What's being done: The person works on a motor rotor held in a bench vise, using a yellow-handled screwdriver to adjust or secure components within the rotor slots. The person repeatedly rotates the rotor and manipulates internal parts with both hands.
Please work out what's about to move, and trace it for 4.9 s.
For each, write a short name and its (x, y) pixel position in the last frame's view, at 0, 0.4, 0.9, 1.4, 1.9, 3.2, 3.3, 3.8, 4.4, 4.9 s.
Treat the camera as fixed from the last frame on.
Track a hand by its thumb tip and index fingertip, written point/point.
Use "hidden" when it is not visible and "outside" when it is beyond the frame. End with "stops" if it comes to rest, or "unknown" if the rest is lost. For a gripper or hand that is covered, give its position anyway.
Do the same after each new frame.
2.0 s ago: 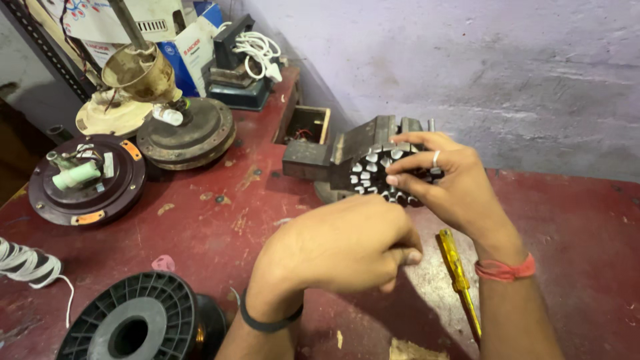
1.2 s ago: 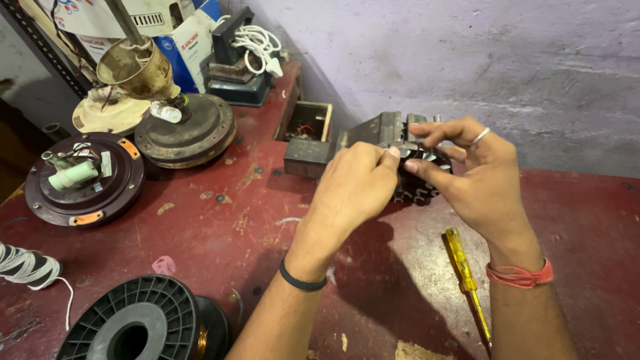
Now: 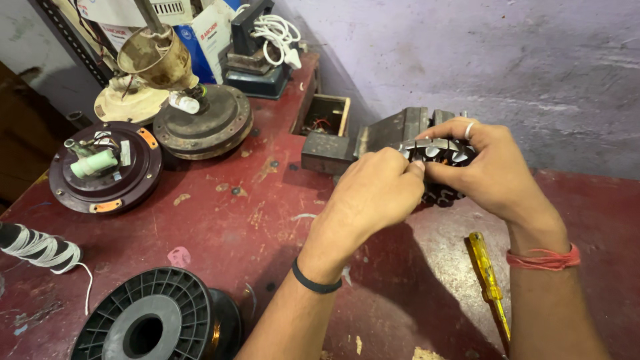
thin copper wire strand: (421, 165) (420, 175) (421, 184) (424, 188) (421, 185) (426, 147) (425, 146) (419, 152) (420, 157) (416, 149)
left hand: (419, 163)/(405, 183) (423, 179)/(405, 189) (420, 198)/(401, 206) (422, 221)/(409, 229) (413, 219)/(406, 222) (420, 145)/(402, 177) (417, 143)/(401, 172) (415, 153)/(402, 179) (414, 156)/(401, 183) (411, 148)/(400, 183)
right hand: (423, 166)/(421, 143) (426, 170)/(424, 143) (424, 174)/(429, 150) (431, 175)/(428, 136) (428, 164)/(429, 115) (444, 144)/(440, 134) (447, 138)/(443, 128) (428, 155)/(432, 132) (428, 159)/(428, 129) (427, 149)/(436, 128)

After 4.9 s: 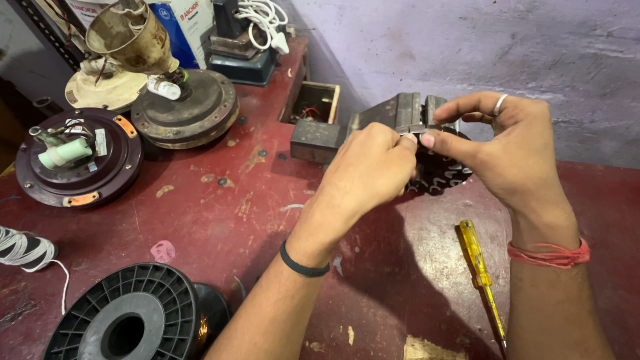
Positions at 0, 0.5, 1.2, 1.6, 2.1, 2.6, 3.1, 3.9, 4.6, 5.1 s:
thin copper wire strand: (418, 138) (416, 150) (416, 169) (425, 178) (425, 183) (429, 189) (423, 140) (420, 155) (423, 182) (428, 182)
left hand: (413, 137)/(400, 174) (411, 152)/(403, 187) (410, 174)/(401, 202) (427, 203)/(396, 238) (431, 228)/(401, 248) (458, 266)/(410, 284) (419, 132)/(409, 179) (420, 153)/(408, 187) (423, 209)/(396, 238) (447, 234)/(418, 253)
right hand: (429, 138)/(439, 116) (423, 150)/(422, 123) (419, 160)/(420, 131) (432, 157)/(430, 134) (429, 159)/(426, 118) (425, 169)/(425, 147) (443, 145)/(445, 135) (426, 149)/(421, 123) (428, 156)/(424, 132) (428, 156)/(424, 131)

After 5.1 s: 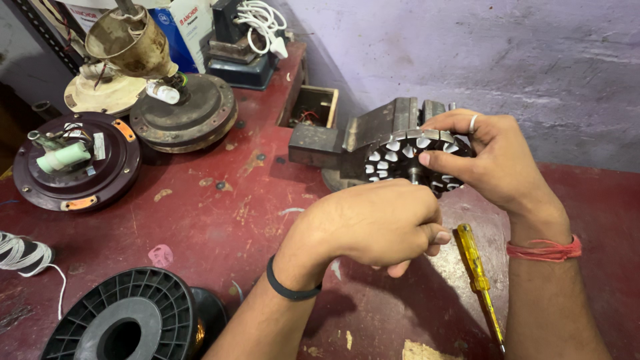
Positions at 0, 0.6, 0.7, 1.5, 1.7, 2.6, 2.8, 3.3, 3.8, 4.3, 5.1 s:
thin copper wire strand: (426, 185) (425, 184) (427, 185) (430, 197) (426, 173) (417, 147) (417, 147) (420, 150) (413, 151) (414, 168) (424, 185)
left hand: (445, 237)/(416, 256) (443, 244)/(422, 261) (442, 244)/(421, 261) (483, 299)/(449, 316) (472, 228)/(446, 255) (414, 139)/(402, 173) (413, 141)/(403, 174) (421, 146)/(408, 180) (404, 143)/(398, 186) (411, 171)/(399, 204) (420, 220)/(421, 234)
right hand: (426, 159)/(421, 135) (425, 159)/(435, 118) (430, 160)/(438, 115) (425, 181)/(416, 162) (432, 180)/(418, 155) (436, 161)/(433, 145) (432, 163)/(429, 125) (424, 153)/(415, 120) (420, 152)/(416, 125) (417, 160)/(418, 131) (423, 163)/(421, 132)

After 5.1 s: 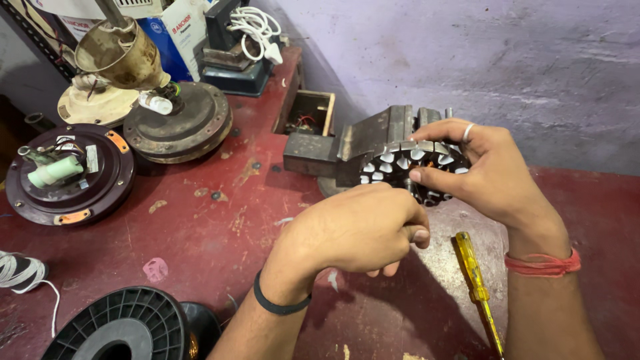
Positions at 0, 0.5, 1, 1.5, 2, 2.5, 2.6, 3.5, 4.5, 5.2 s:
black plastic spool of copper wire: (130, 332) (130, 332) (130, 332) (130, 332) (130, 332) (174, 324) (176, 322) (147, 339) outside outside
thin copper wire strand: (418, 198) (415, 194) (490, 238) (487, 243) (488, 263) (485, 299) outside (473, 322) outside (435, 190)
left hand: (414, 236)/(416, 249) (419, 250)/(417, 262) (434, 269)/(417, 261) (433, 189)/(382, 213) (222, 317)/(195, 271) outside/(168, 295) outside/(185, 278) outside/(69, 281) outside/(142, 301) (392, 190)/(397, 106)
right hand: (417, 175)/(415, 144) (415, 172)/(426, 130) (517, 246)/(516, 256) (507, 264)/(498, 278) (505, 266)/(497, 280) (500, 309)/(497, 318) outside (487, 325)/(481, 330) outside (439, 190)/(452, 163)

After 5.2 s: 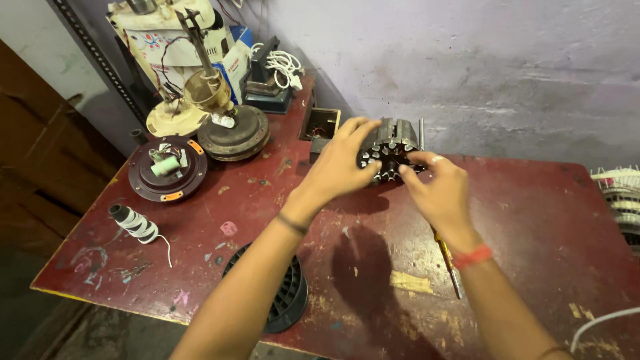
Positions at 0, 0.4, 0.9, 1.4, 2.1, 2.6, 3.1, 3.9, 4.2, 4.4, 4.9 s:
thin copper wire strand: (402, 167) (394, 167) (403, 282) (383, 167) (395, 277) (394, 170) (396, 172) (392, 156) stops
left hand: (377, 166)/(378, 123) (386, 157)/(387, 139) (386, 158)/(388, 142) (378, 156)/(387, 142) (389, 156)/(387, 140) (375, 159)/(381, 138) (399, 174)/(391, 183) (389, 151)/(384, 169) stops
right hand: (403, 166)/(411, 152) (394, 164)/(395, 163) (411, 281)/(404, 283) (386, 168)/(389, 167) (403, 275)/(394, 278) (402, 173)/(395, 157) (391, 165)/(391, 155) (398, 157)/(408, 141) (397, 158)/(396, 141) (396, 158)/(394, 139) (401, 159)/(396, 138)

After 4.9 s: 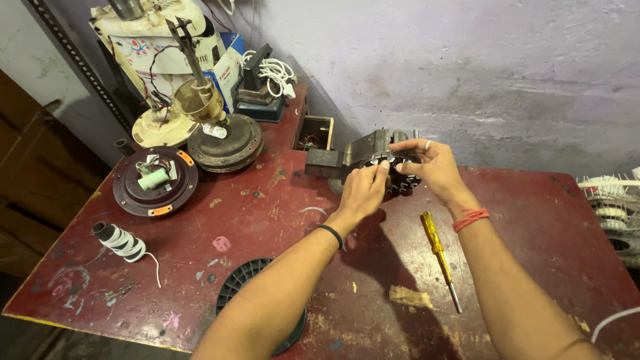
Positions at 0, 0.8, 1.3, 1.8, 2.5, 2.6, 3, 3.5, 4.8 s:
thin copper wire strand: (389, 163) (391, 166) (392, 171) (397, 180) (403, 186) (405, 189) (415, 200) (385, 183) (391, 197)
left hand: (386, 161)/(384, 178) (390, 164)/(385, 182) (389, 169)/(383, 186) (399, 181)/(383, 201) (406, 189)/(387, 209) (409, 193)/(387, 213) (433, 218)/(407, 233) (367, 166)/(379, 183) (378, 178)/(386, 195)
right hand: (399, 169)/(393, 148) (397, 167)/(388, 152) (398, 172)/(388, 154) (396, 172)/(390, 156) (395, 168)/(391, 156) (394, 169)/(391, 156) (395, 176)/(389, 163) (395, 187)/(387, 178) (399, 204)/(395, 201)

